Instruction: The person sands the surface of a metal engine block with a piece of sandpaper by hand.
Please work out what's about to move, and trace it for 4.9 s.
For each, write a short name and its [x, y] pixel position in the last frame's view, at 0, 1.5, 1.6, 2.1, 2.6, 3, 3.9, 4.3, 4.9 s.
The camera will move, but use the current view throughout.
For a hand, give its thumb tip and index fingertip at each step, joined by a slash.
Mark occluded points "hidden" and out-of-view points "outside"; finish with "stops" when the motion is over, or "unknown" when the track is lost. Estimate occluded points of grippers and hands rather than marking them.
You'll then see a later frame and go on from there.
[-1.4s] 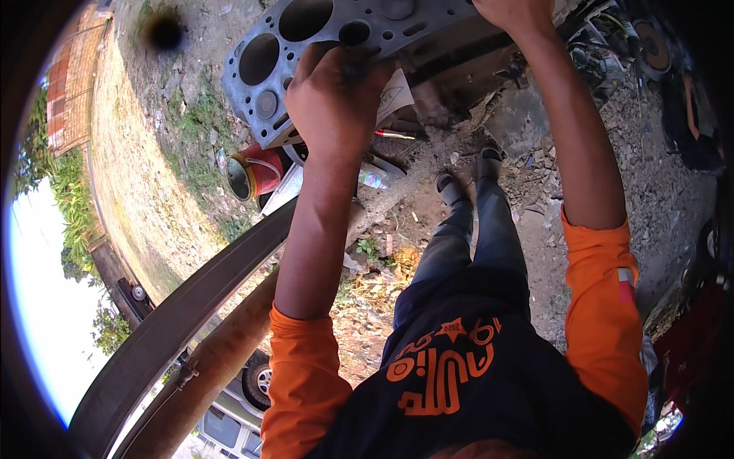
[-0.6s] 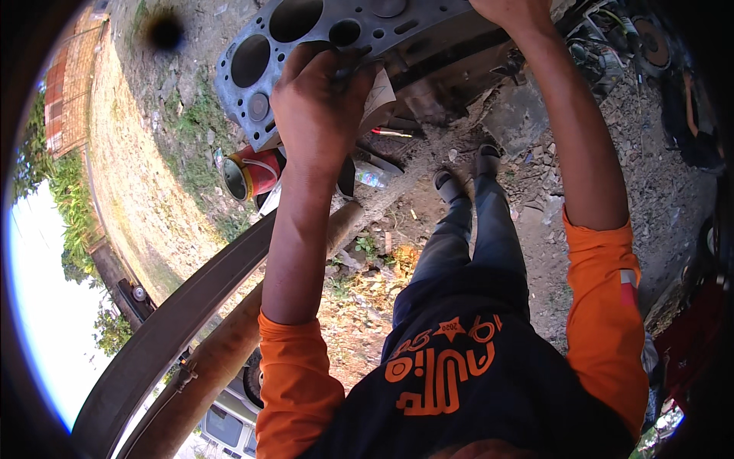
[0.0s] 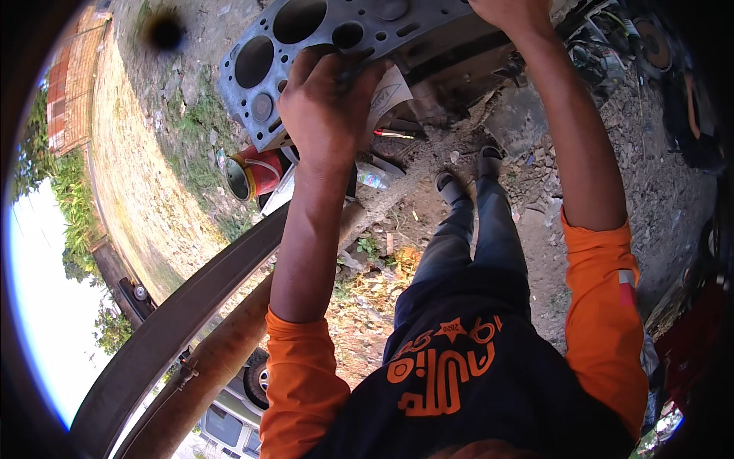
piece of sandpaper with white printed back: [390, 91] [387, 87] [378, 90] [389, 97] [383, 97] [375, 109] [388, 95] [396, 90] [391, 100]

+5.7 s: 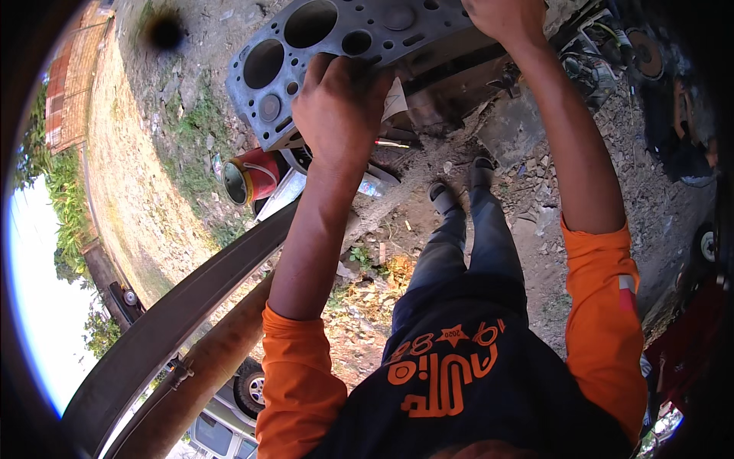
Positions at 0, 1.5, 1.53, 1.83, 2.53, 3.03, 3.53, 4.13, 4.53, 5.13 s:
piece of sandpaper with white printed back: [393, 99] [381, 110] [387, 100] [385, 105] [385, 89] [389, 88] [392, 85] [385, 90] [390, 91] [379, 97]

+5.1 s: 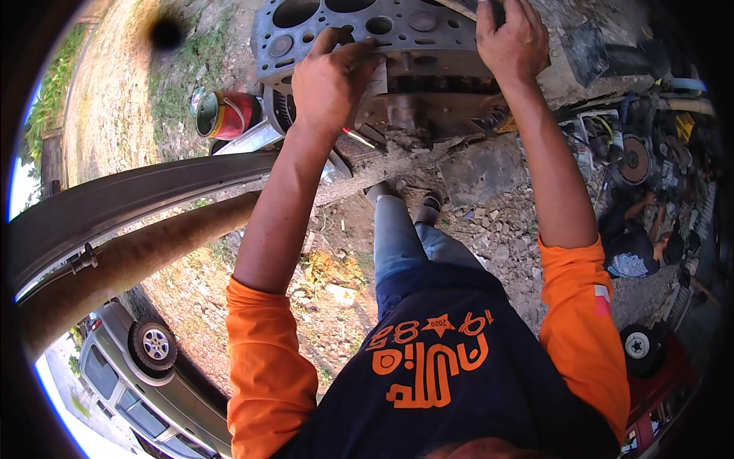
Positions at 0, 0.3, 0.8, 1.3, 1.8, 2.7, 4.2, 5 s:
piece of sandpaper with white printed back: [376, 78] [388, 80] [382, 79] [365, 99] [369, 80] [369, 90] [388, 92] [384, 89]
left hand: [383, 58]/[372, 44] [388, 59]/[376, 42] [386, 61]/[376, 41] [367, 71]/[356, 51] [376, 61]/[356, 60] [373, 63]/[354, 55] [388, 61]/[361, 54] [389, 61]/[358, 56]

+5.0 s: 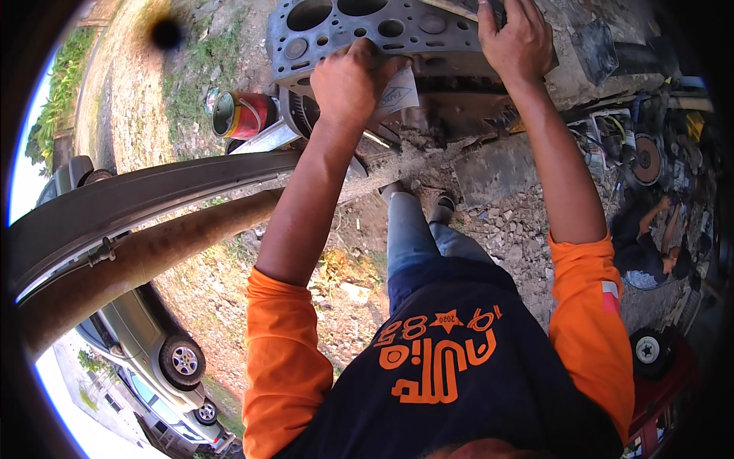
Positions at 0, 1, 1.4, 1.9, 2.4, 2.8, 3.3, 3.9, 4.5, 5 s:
left hand: [402, 62]/[372, 57] [405, 66]/[371, 53] [402, 68]/[370, 52] [405, 66]/[388, 40] [389, 62]/[372, 48] [403, 60]/[379, 49] [398, 62]/[376, 52] [405, 60]/[376, 50] [396, 64]/[373, 51] [399, 59]/[379, 51]

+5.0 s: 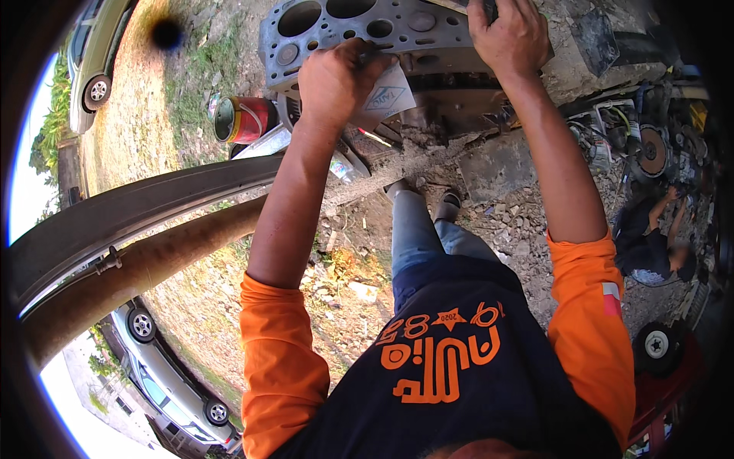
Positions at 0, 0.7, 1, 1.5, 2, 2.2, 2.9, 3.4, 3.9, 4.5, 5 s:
piece of sandpaper with white printed back: [389, 92] [384, 92] [396, 89] [393, 92] [388, 96] [382, 113] [415, 101] [410, 97] [422, 116] [436, 92] [441, 90]
left hand: [391, 58]/[371, 52] [391, 61]/[369, 53] [398, 61]/[370, 57] [397, 64]/[361, 50] [391, 65]/[361, 48] [390, 82]/[360, 56] [406, 69]/[365, 35] [413, 71]/[362, 35] [410, 84]/[376, 73] [413, 69]/[399, 65] [408, 67]/[402, 64]

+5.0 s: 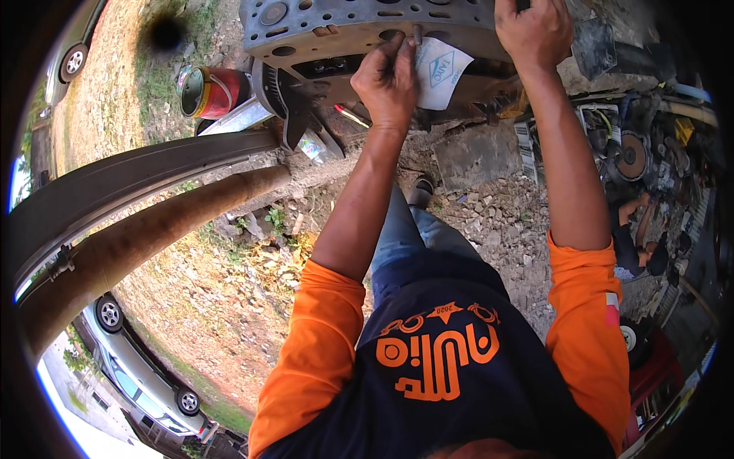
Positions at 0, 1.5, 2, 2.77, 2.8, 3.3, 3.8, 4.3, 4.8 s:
piece of sandpaper with white printed back: [439, 71] [442, 74] [426, 90] [402, 133] [399, 129] [409, 63] [416, 68] stops
left hand: [406, 43]/[399, 39] [406, 41]/[400, 37] [388, 54]/[383, 50] [391, 97]/[389, 94] [390, 97]/[389, 92] outside outside outside outside
right hand: outside outside outside [387, 159]/[415, 98] [385, 158]/[413, 99] [388, 72]/[420, 53] [391, 66]/[405, 39] [394, 68]/[404, 40] [399, 74]/[401, 42]

